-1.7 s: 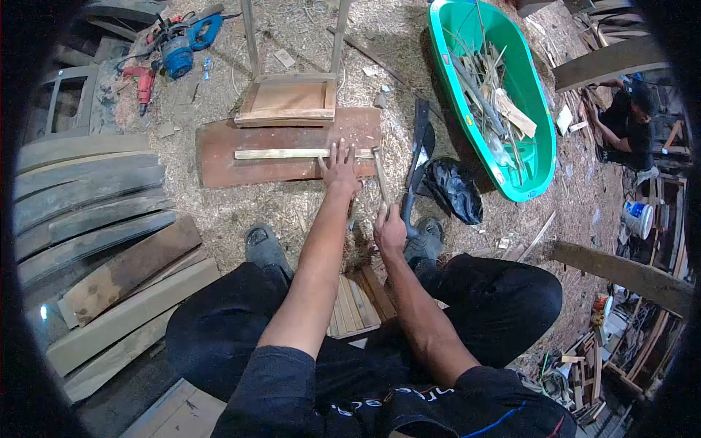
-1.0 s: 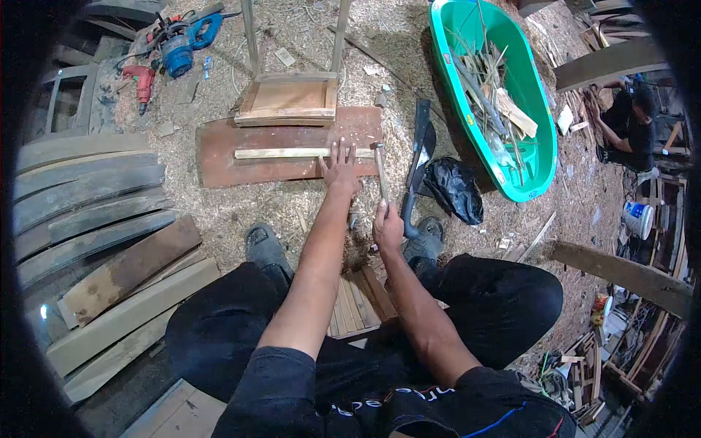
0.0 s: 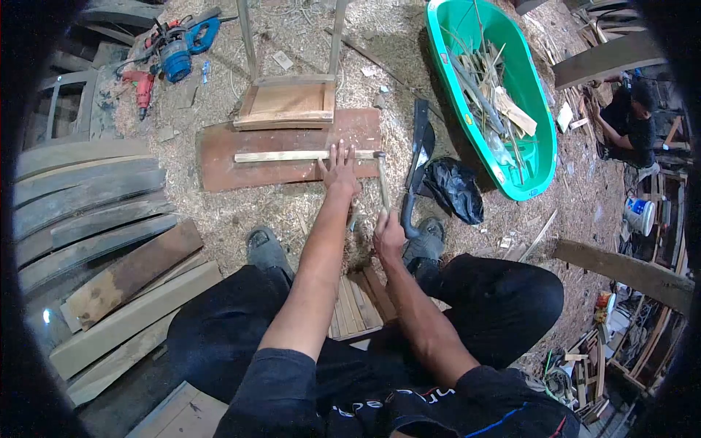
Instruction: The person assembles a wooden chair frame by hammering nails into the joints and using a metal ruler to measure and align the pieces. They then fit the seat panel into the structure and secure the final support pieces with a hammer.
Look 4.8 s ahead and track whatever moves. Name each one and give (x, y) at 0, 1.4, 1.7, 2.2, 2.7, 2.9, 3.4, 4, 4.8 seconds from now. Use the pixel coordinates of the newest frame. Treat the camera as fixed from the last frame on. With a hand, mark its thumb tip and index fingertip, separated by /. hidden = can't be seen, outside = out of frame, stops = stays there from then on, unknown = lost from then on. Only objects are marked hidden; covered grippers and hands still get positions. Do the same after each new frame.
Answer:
wooden-handled hammer: (384, 186) (491, 95) (427, 103) (462, 96) (484, 157) (510, 158) (410, 130) (370, 187) (402, 129)
long pale wooden strip: (305, 155) (196, 232) (171, 281) (210, 239) (348, 232) (358, 218) (244, 181) (284, 174) (286, 226)
left hand: (357, 185)/(351, 143) (282, 143)/(271, 141) (285, 201)/(246, 171) (353, 201)/(335, 157) (355, 262)/(334, 244) (338, 231)/(343, 220) (319, 159)/(315, 145) (332, 172)/(328, 153) (355, 174)/(353, 167)
right hand: (383, 211)/(387, 213) (447, 168)/(437, 171) (389, 151)/(385, 154) (406, 149)/(402, 166) (441, 203)/(423, 224) (444, 202)/(422, 226) (393, 169)/(395, 166) (366, 214)/(372, 216) (378, 173)/(385, 171)

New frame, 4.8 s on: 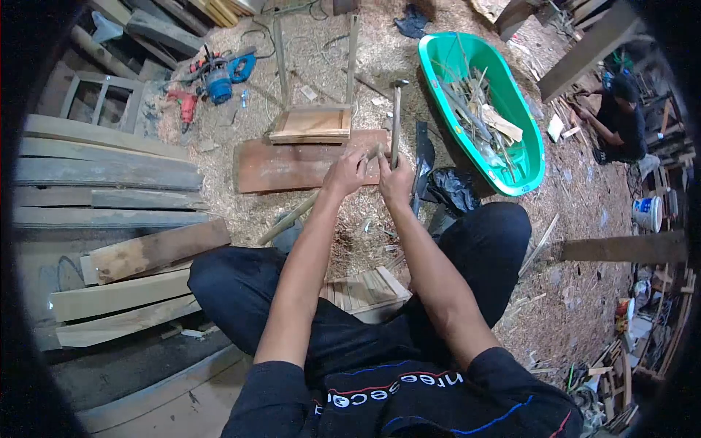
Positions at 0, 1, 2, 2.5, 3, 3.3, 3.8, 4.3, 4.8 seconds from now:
wooden-handled hammer: (396, 124) (394, 58) (397, 94) (403, 99) (419, 101) (421, 107) (385, 99) (404, 67) (397, 126)
long pale wooden strip: (311, 201) (238, 183) (276, 129) (279, 128) (320, 95) (337, 55) (325, 69) (356, 27) (382, 78)
wooden chair frame with panel: (313, 120) (313, 120) (313, 120) (313, 120) (313, 120) (313, 120) (306, 105) (297, 97) (306, 182)
left hand: (365, 160)/(364, 157) (349, 118)/(338, 123) (369, 117)/(366, 108) (375, 118)/(374, 109) (331, 91)/(329, 77) (318, 153)/(318, 140) (338, 141)/(334, 124) (349, 116)/(346, 100) (355, 176)/(346, 167)
right hand: (381, 156)/(387, 156) (379, 97)/(381, 102) (380, 111)/(385, 123) (387, 115)/(387, 121) (400, 110)/(404, 120) (407, 114)/(404, 121) (372, 109)/(366, 113) (389, 78)/(377, 79) (381, 142)/(379, 141)

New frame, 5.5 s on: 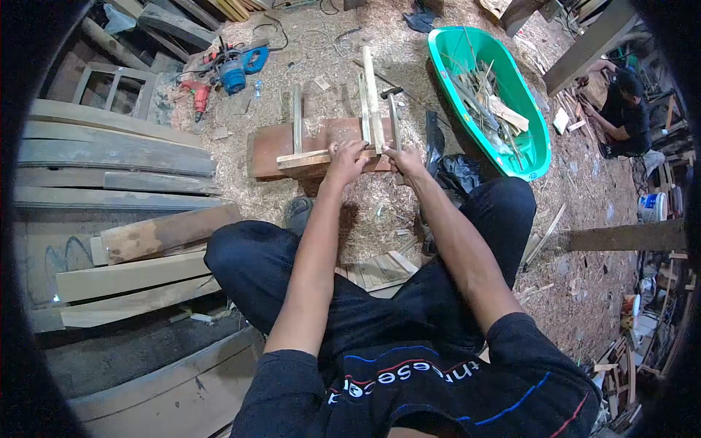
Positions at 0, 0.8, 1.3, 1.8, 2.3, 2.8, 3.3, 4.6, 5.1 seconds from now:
wooden-handled hammer: (394, 125) (396, 126) (393, 123) (391, 122) (395, 131) (399, 180) (398, 177) (399, 178) (405, 172)
right hand: (383, 147)/(385, 149) (381, 148)/(381, 149) (381, 150)/(382, 149) (380, 151)/(381, 149) (392, 156)/(398, 162) (401, 215)/(407, 217) stops

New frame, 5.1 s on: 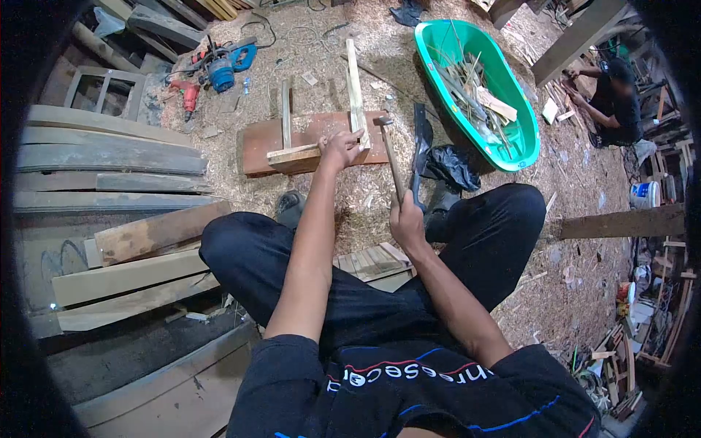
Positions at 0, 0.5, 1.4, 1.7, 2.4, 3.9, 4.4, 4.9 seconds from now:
wooden-handled hammer: (393, 162) (388, 125) (385, 119) (386, 120) (378, 167) (388, 167) stops
left hand: (361, 150)/(363, 134) (362, 147)/(359, 129) (362, 120)/(361, 118) (366, 127)/(365, 115) (363, 131)/(363, 118) (364, 127)/(364, 117) stops
right hand: (394, 201)/(400, 202) (381, 155)/(388, 153) (368, 146)/(372, 148) (368, 146)/(373, 148) (385, 200)/(379, 207) (391, 199)/(389, 208) stops

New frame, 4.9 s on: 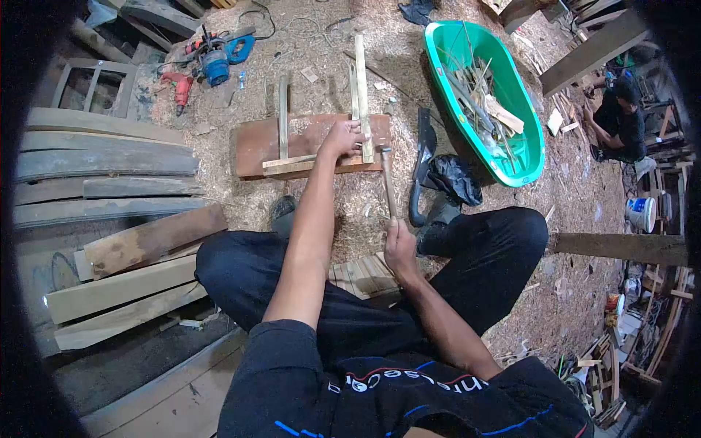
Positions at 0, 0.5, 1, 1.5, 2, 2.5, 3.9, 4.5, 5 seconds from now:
wooden-handled hammer: (389, 187) (389, 188) (398, 187) (387, 202) (390, 203) (411, 183) (386, 119) stops
long pale wooden strip: (363, 97) (362, 98) (362, 97) (362, 99) (363, 100) (349, 104) (356, 85) (366, 89) (364, 93)
left hand: (369, 136)/(371, 127) (369, 137)/(369, 128) (368, 137)/(368, 127) (367, 138)/(367, 128) (369, 138)/(369, 127) (363, 139)/(363, 133) (364, 130)/(362, 117) (369, 128)/(365, 125) (366, 166)/(363, 130)
right hand: (393, 221)/(391, 229) (393, 222)/(391, 229) (397, 222)/(390, 231) (392, 218)/(376, 232) (394, 218)/(377, 233) (390, 201)/(389, 209) (371, 143)/(371, 146) stops

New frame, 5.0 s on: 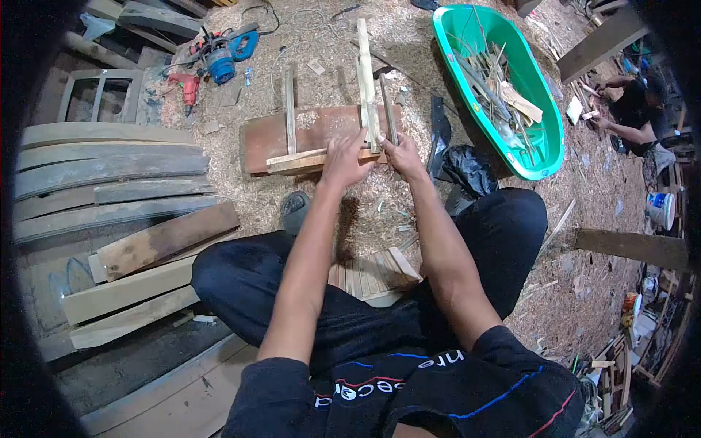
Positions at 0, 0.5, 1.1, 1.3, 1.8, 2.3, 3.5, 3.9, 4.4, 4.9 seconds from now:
wooden-handled hammer: (389, 112) (387, 113) (390, 112) (390, 114) (398, 112) (386, 115) (403, 160) (396, 179) (402, 181) (409, 183)
left hand: (372, 161)/(367, 124) (377, 158)/(371, 125) (376, 160)/(375, 136) (375, 159)/(376, 137) (375, 159)/(376, 138) (376, 160)/(376, 136) (370, 140)/(368, 134) stops
right hand: (377, 136)/(378, 138) (377, 140)/(376, 140) (377, 142)/(378, 140) (377, 143)/(379, 140) (379, 142)/(381, 140) (377, 145)/(376, 138) (405, 195)/(398, 200) (403, 214)/(399, 222) (402, 221)/(401, 227) (405, 221)/(402, 226)

